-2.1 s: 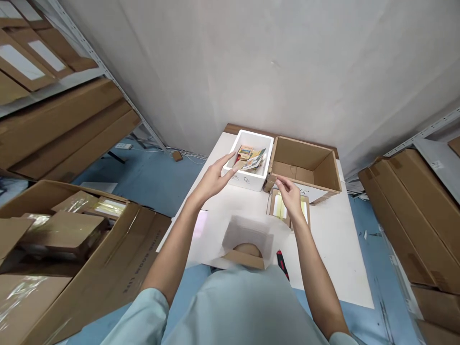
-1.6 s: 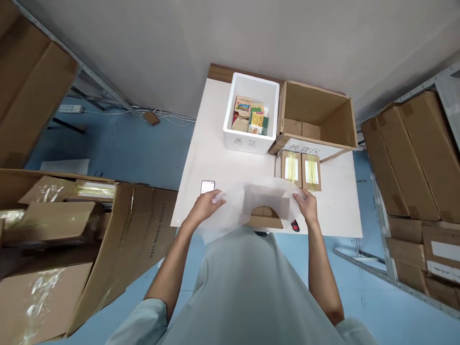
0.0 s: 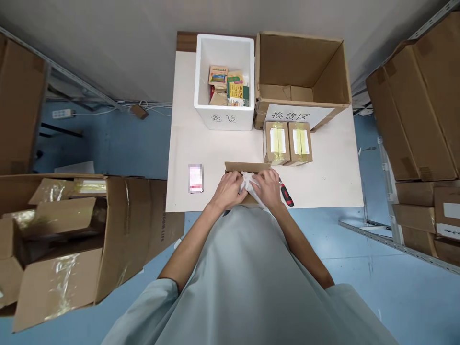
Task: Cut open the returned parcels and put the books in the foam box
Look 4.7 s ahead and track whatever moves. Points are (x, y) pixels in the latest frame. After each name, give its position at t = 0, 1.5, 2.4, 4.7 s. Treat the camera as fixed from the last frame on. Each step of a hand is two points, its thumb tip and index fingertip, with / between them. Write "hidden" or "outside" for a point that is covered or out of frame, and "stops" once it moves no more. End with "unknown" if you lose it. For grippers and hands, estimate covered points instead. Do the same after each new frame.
white foam wrapping sheet: (249, 184) (246, 189) (362, 312) hidden
small open cardboard box: (247, 180) (245, 191) (379, 326) hidden
taped cardboard parcel: (277, 142) (277, 142) (277, 142) (259, 167)
left hand: (244, 187)/(245, 186) (218, 185)/(228, 182) (374, 296)/(364, 289) (242, 165)/(240, 158)
right hand: (251, 181)/(250, 179) (276, 199)/(264, 191) outside/(370, 338) (275, 175)/(273, 175)

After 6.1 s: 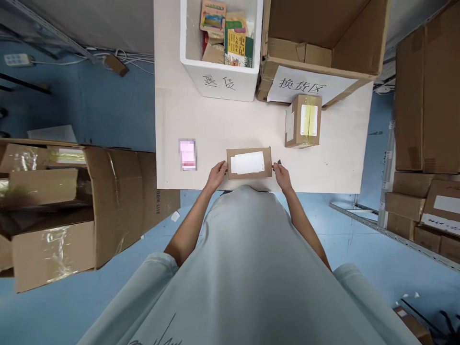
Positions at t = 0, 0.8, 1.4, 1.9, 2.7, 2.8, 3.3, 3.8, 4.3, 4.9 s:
taped cardboard parcel: (249, 163) (249, 161) (249, 164) (250, 167) (258, 162) (260, 162) (254, 162) (241, 159) (249, 161) (251, 158)
left hand: (224, 165)/(227, 162) (227, 158)/(228, 161) (226, 177)/(225, 167) (227, 163)/(228, 163) (242, 175)/(245, 172) (248, 178)/(253, 175) (238, 173)/(235, 170) (217, 171)/(213, 168) (231, 172)/(228, 168) (230, 159)/(226, 153)
right hand: (274, 164)/(269, 165) (272, 162)/(271, 161) (268, 179)/(272, 170) (271, 164)/(269, 170) (278, 174)/(277, 175) (280, 174)/(279, 176) (272, 174)/(272, 175) (251, 179)/(248, 176) (270, 177)/(267, 173) (272, 163)/(272, 157)

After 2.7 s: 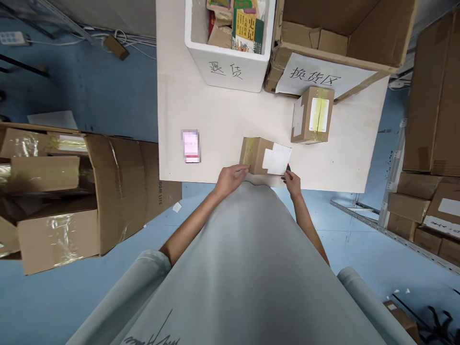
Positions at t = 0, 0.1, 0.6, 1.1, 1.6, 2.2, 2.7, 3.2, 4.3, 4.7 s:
taped cardboard parcel: (263, 157) (264, 157) (259, 156) (244, 153) (252, 155) (255, 152) (257, 156) (252, 153) (254, 156) (246, 165)
taped cardboard parcel: (313, 115) (313, 115) (313, 115) (313, 115) (313, 115) (313, 115) (313, 115) (308, 116) (294, 111) (294, 111)
red and black utility knife: (289, 171) (289, 171) (289, 171) (289, 171) (289, 171) (289, 171) (289, 171) (289, 171) (290, 171) (217, 179)
left hand: (246, 169)/(250, 167) (252, 173)/(257, 170) (242, 167)/(238, 164) (221, 165)/(216, 161) (234, 165)/(231, 162) (234, 153)/(230, 146) (248, 147)/(242, 135) (299, 137)/(295, 128) (234, 156)/(233, 150) (226, 165)/(228, 159)
right hand: (283, 170)/(281, 171) (285, 169)/(283, 172) (276, 169)/(276, 170) (255, 175)/(253, 171) (274, 172)/(271, 168) (277, 159)/(277, 152) (298, 152)/(297, 147) (310, 137)/(310, 133) (285, 164)/(282, 163) (274, 170)/(273, 172)

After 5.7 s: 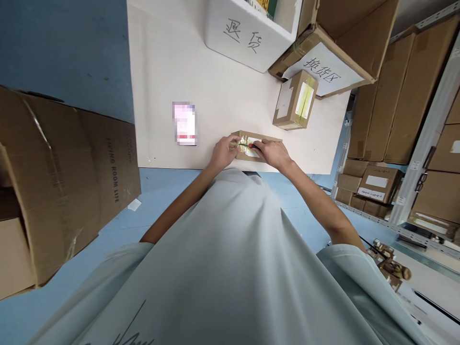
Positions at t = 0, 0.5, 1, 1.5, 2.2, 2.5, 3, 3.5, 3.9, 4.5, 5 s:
taped cardboard parcel: (257, 148) (258, 147) (259, 147) (260, 149) (263, 148) (258, 148) (282, 146) (282, 149) (284, 149) (283, 152) (277, 150)
red and black utility knife: (254, 146) (254, 144) (270, 150) (284, 154) (281, 154) (278, 154) (298, 147) (295, 154) (275, 159) (287, 160) (297, 161)
left hand: (238, 150)/(240, 141) (238, 150)/(240, 141) (238, 148)/(237, 140) (241, 148)/(237, 140) (268, 151)/(257, 132) (250, 148)/(240, 125) (266, 152)/(265, 138) (270, 140)/(266, 139) (273, 143)/(267, 140) (268, 145)/(268, 143) (264, 139)/(261, 140)

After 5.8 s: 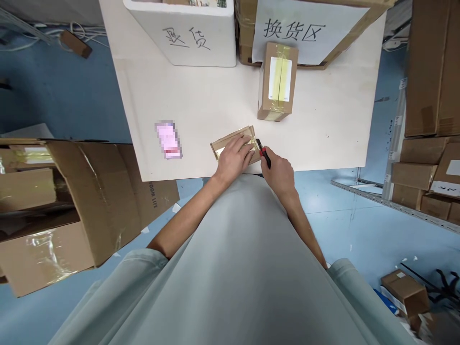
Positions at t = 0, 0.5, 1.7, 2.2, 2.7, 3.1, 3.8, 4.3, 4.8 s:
taped cardboard parcel: (236, 147) (234, 148) (255, 147) (258, 144) (258, 145) (257, 146) (254, 141) (254, 142) (260, 144)
red and black utility knife: (264, 153) (261, 152) (282, 145) (245, 163) (241, 165) (249, 168) (248, 150) (242, 146) (265, 145)
left hand: (253, 151)/(256, 147) (252, 155)/(255, 148) (234, 150)/(231, 143) (234, 145)/(234, 144) (234, 147)/(235, 145) (232, 143)/(234, 141) (237, 141)/(234, 143) (232, 143)/(234, 142) (236, 146)/(239, 147)
right hand: (264, 158)/(260, 154) (261, 157)/(259, 151) (280, 142)/(279, 140) (245, 166)/(246, 158) (236, 172)/(239, 163) (249, 172)/(250, 165) (254, 151)/(251, 151) (240, 149)/(245, 151) (271, 145)/(271, 147)

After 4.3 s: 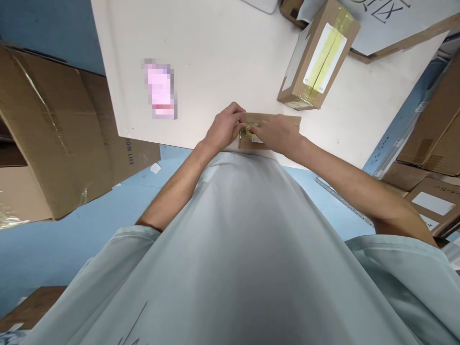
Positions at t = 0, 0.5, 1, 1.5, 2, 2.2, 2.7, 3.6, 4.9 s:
red and black utility knife: (253, 131) (278, 137) (296, 138) (302, 143) (307, 141) (315, 149) (302, 156) (293, 151) (245, 164)
left hand: (244, 124)/(246, 124) (248, 129)/(250, 131) (242, 124)/(242, 127) (238, 127)/(240, 130) (239, 128)/(242, 131) (238, 127)/(239, 130) (278, 156)/(289, 118) (255, 164)/(250, 114) (245, 122)/(245, 119)
right hand: (252, 134)/(255, 137) (286, 140)/(283, 141) (303, 145)/(293, 135) (302, 148)/(296, 142) (309, 144)/(302, 139) (314, 151)/(310, 149) (302, 154)/(296, 154) (292, 154)/(286, 146) (247, 178)/(249, 162)

